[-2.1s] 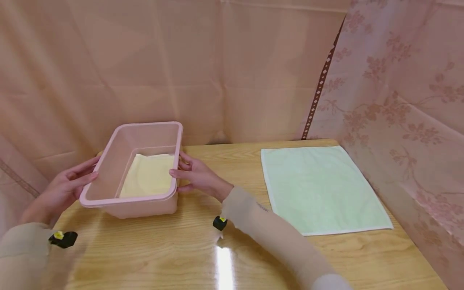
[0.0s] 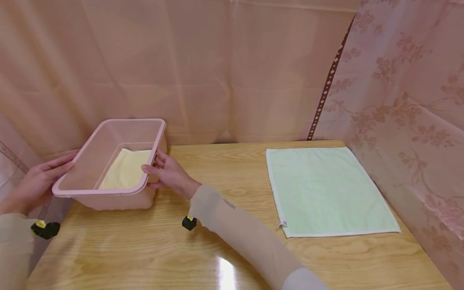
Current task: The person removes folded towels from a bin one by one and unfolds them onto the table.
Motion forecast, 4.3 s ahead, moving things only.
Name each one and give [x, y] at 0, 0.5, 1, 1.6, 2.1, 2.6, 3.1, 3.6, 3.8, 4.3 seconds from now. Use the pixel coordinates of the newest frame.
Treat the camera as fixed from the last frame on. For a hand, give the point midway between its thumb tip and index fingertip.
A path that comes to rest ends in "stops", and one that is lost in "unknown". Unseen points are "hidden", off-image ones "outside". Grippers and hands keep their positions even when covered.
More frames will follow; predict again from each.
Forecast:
left hand: [76, 159] [79, 159] [80, 153] [107, 130] [119, 135] [123, 141] [127, 145] [135, 151] [137, 153] [138, 166]

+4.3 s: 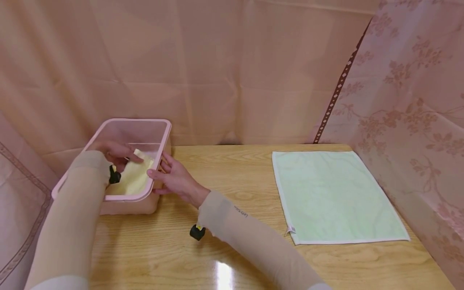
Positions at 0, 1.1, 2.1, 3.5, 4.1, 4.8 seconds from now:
yellow towel: [133, 174] [132, 168] [133, 159] [172, 135] [220, 149] [241, 149]
left hand: [143, 165] [137, 151] [125, 138] [174, 111] [203, 116] [223, 129]
right hand: [152, 159] [153, 158] [152, 159] [191, 134] [232, 141] [251, 139]

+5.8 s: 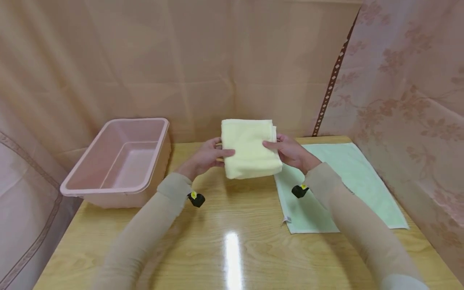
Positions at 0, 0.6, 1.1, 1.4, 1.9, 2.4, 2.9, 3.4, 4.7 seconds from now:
yellow towel: [251, 149] [253, 163] stops
left hand: [234, 147] [235, 156] [232, 157] [231, 159] [231, 161] [237, 155] [268, 168] [270, 170] [271, 176]
right hand: [263, 139] [269, 148] [270, 150] [269, 151] [270, 153] [276, 148] [277, 164] [275, 168] [274, 170]

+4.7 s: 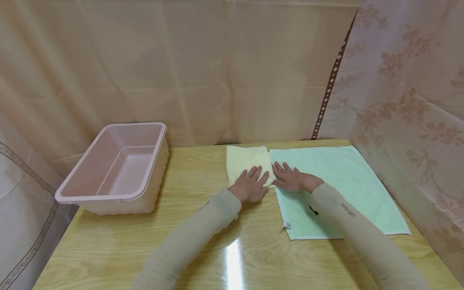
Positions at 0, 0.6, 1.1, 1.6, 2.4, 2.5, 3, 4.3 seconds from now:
yellow towel: [249, 166] [249, 166] [250, 166] [250, 169] [244, 167] [241, 167] [235, 168] [236, 170]
left hand: [270, 179] [272, 174] [273, 169] [259, 154] [220, 144] [215, 145] [197, 158] [198, 187]

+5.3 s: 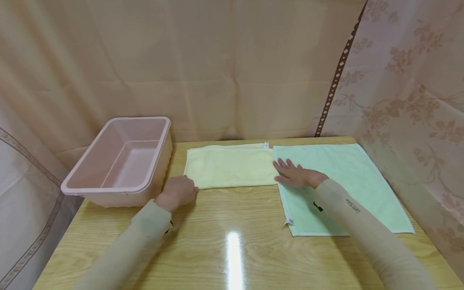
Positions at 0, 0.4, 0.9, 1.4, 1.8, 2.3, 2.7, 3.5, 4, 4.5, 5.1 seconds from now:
left hand: [193, 191] [202, 180] [204, 181] [206, 179] [206, 168] [214, 159] [213, 157] [213, 158] [210, 152] [207, 150] [209, 155]

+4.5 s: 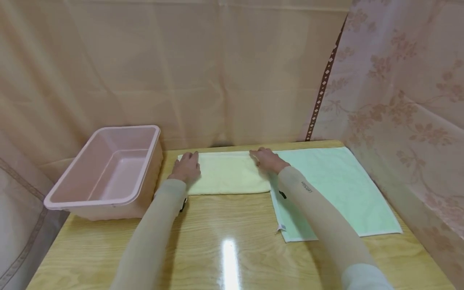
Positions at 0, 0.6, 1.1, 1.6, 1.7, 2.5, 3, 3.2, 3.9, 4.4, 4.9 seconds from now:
yellow towel: [223, 172] [225, 172] [225, 172] [224, 172] [223, 172] [222, 172] [220, 175] [220, 179] [220, 185] [220, 194] [221, 197]
left hand: [199, 157] [201, 162] [202, 160] [198, 159] [198, 159] [202, 181] [198, 201] [197, 205] [200, 221] [195, 228] [200, 224]
right hand: [254, 157] [255, 162] [256, 161] [256, 160] [255, 160] [253, 174] [258, 199] [262, 204] [258, 222] [261, 226] [257, 224]

